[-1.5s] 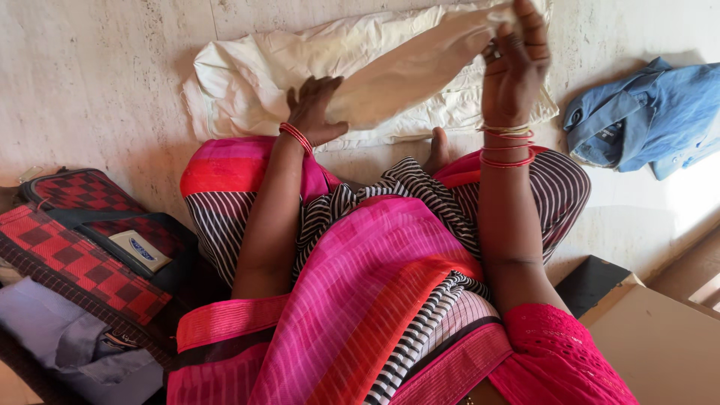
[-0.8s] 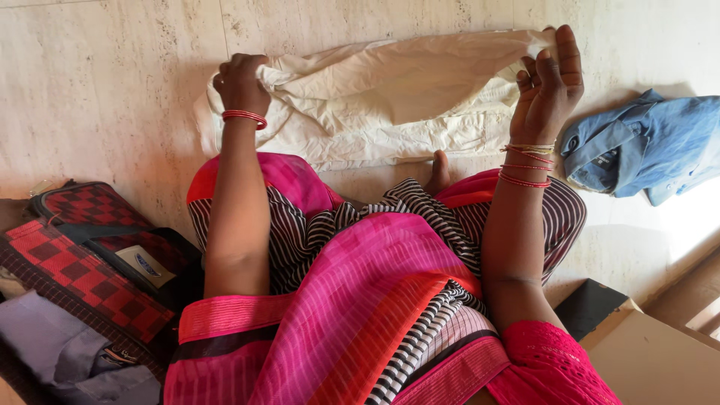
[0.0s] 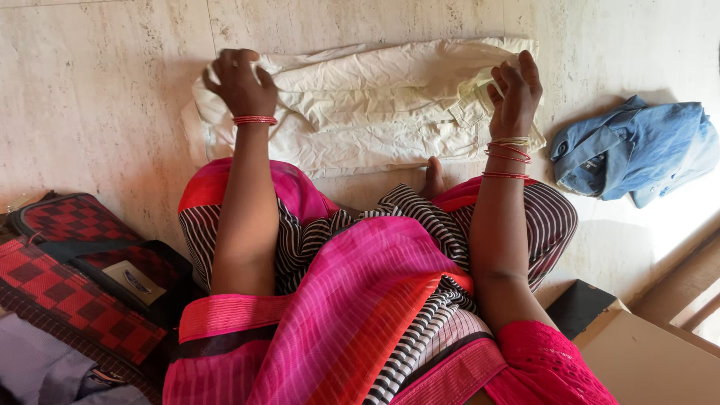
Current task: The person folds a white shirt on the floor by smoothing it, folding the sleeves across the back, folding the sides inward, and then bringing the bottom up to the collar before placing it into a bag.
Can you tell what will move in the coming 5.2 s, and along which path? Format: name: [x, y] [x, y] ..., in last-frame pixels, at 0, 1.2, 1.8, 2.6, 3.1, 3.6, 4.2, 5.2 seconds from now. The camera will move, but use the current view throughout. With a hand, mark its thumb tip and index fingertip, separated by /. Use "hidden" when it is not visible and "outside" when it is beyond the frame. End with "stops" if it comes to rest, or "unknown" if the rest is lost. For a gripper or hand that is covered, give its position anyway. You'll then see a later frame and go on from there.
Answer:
left hand: [258, 68]/[254, 59] [338, 123]/[332, 106] [326, 116]/[330, 113] [235, 76]/[229, 45] [214, 37]/[215, 35] [225, 43]/[226, 38] [203, 46]/[176, 29] [333, 172]/[346, 115]
right hand: [508, 67]/[522, 51] [478, 98]/[504, 79] [453, 92]/[469, 67] [380, 103]/[417, 81] [384, 103]/[418, 83] [387, 100]/[416, 80] [384, 103]/[411, 85] [460, 116]/[467, 106]

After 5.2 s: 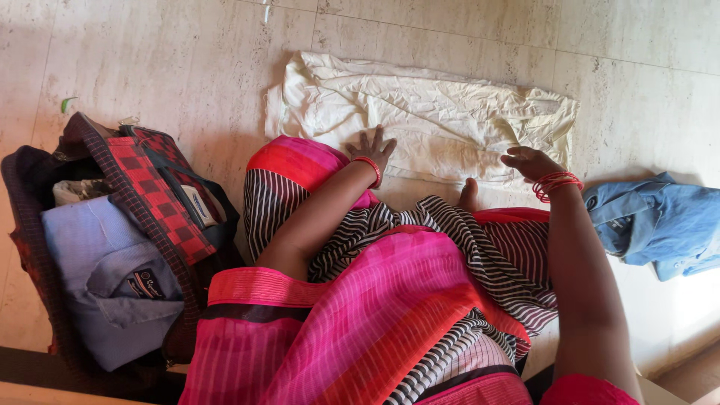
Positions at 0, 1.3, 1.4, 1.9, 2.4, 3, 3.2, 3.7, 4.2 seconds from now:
white collared shirt: [422, 124] [398, 117] [399, 115] [457, 111] [421, 106] [419, 108] [417, 110] [422, 107] [426, 104]
left hand: [373, 187]/[394, 138] [367, 194]/[384, 138] [367, 193]/[385, 137] [379, 139]/[377, 124] [350, 113]/[352, 112] [361, 123]/[351, 110] [357, 115]/[349, 112] [364, 130]/[355, 90] [393, 132]/[390, 131]
right hand: [502, 156]/[509, 149] [510, 131]/[538, 129] [513, 131]/[533, 124] [576, 107]/[585, 111] [386, 114]/[415, 76] [397, 153]/[409, 132] [368, 155]/[375, 131] [395, 174]/[408, 136] [461, 152]/[469, 123]

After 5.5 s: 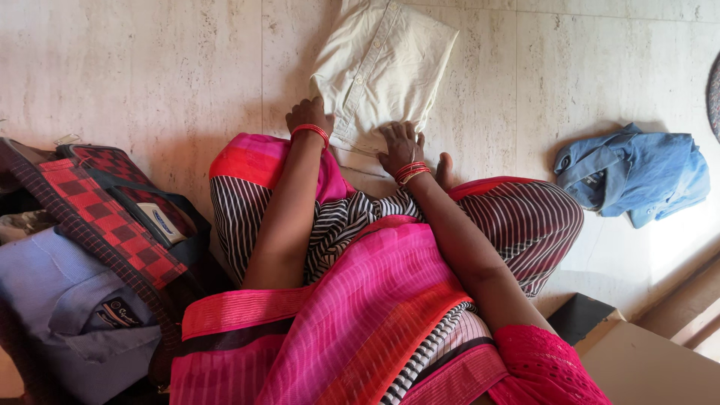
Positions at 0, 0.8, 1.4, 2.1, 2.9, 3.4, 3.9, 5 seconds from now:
left hand: [332, 115]/[318, 105] [323, 79]/[318, 97] [334, 125]/[326, 103] [328, 111]/[333, 102] [309, 137]/[299, 127] [326, 133]/[335, 108] [333, 118]/[337, 116] [308, 100]/[306, 101]
right hand: [380, 158]/[382, 131] [379, 135]/[381, 135] [341, 146]/[348, 129] [379, 128]/[380, 126] [364, 146]/[366, 142] [373, 135]/[374, 136] [402, 125]/[403, 122] [364, 163]/[361, 154]

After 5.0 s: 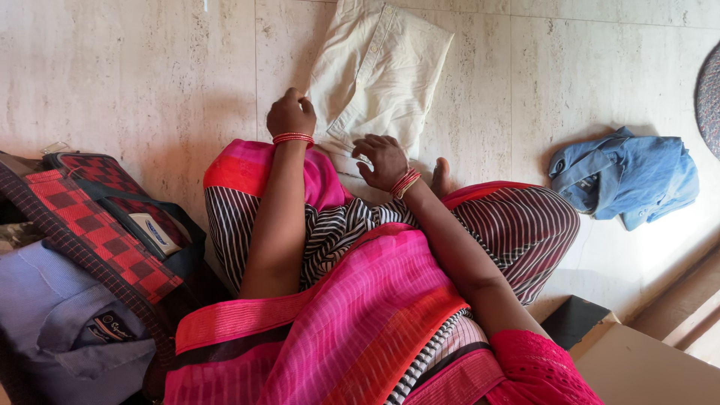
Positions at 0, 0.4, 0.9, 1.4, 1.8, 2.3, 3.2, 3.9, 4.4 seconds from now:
white collared shirt: [375, 90] [375, 89] [380, 92] [375, 113] [374, 110] [373, 111] [369, 112] [367, 114] [378, 108]
left hand: [304, 98]/[302, 99] [288, 100]/[281, 75] [313, 113]/[334, 105] [329, 96]/[321, 116] [336, 105]/[310, 95] [312, 88]/[308, 92] [363, 141]/[354, 110] [363, 146]/[351, 112] [362, 151]/[362, 118]
right hand: [361, 163]/[358, 154] [429, 144]/[407, 113] [422, 140]/[399, 117] [419, 121]/[420, 133] [434, 96]/[430, 118] [431, 107]/[439, 96] [386, 120]/[409, 97] [398, 108]/[426, 87] [369, 132]/[386, 107]

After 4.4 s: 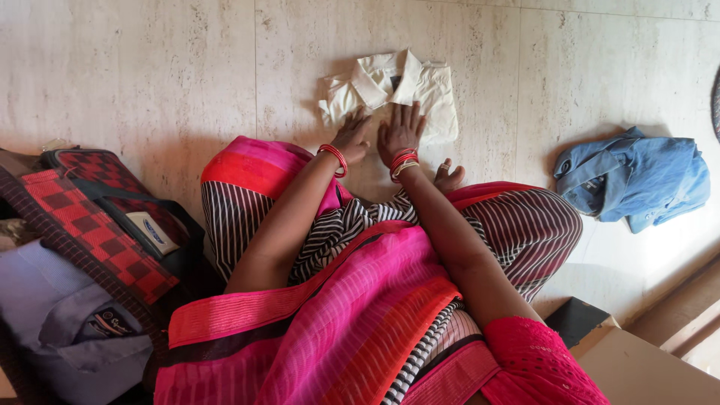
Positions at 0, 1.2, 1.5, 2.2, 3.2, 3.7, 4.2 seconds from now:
white collared shirt: [389, 101] [392, 106] [393, 105] [391, 106] [375, 93] stops
left hand: [372, 144]/[373, 111] [338, 96]/[330, 104] [329, 96]/[322, 94] [337, 99]/[332, 94] [378, 121]/[341, 80] [384, 131]/[344, 80] [381, 137]/[343, 78]
right hand: [380, 125]/[397, 100] [383, 127]/[408, 103] [372, 129]/[410, 99] [366, 145]/[388, 106] [376, 139]/[387, 107] [403, 107]/[432, 85] [401, 98]/[429, 74]

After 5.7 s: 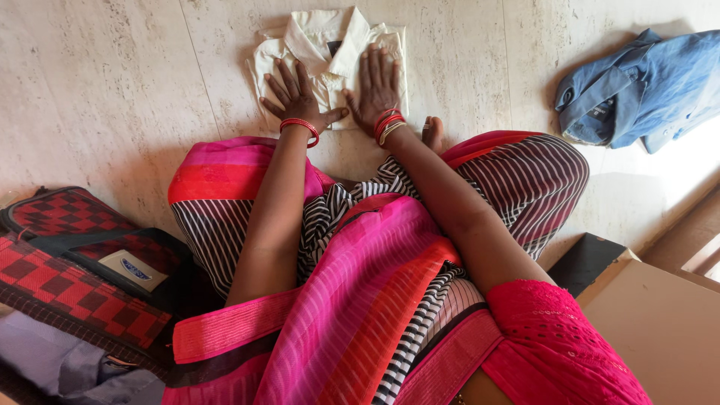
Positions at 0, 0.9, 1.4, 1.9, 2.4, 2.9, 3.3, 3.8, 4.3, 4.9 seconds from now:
white collared shirt: [331, 72] [334, 72] [333, 76] [349, 74] [361, 80] [357, 83] [352, 91] stops
left hand: [344, 115]/[294, 62] [345, 111]/[298, 63] [304, 86]/[274, 61] [322, 99]/[289, 86] [352, 131]/[335, 132] [345, 140]/[332, 148] [339, 164]/[329, 154] [264, 219]/[236, 189] [276, 215]/[242, 179] [280, 215]/[246, 178]
right hand: [347, 87]/[372, 54] [340, 97]/[362, 62] [348, 96]/[378, 59] [352, 97]/[373, 66] [374, 137]/[376, 103] [483, 129]/[500, 98] [488, 130]/[510, 106] [503, 165]/[526, 148] [499, 164]/[520, 148] [490, 157]/[509, 143]

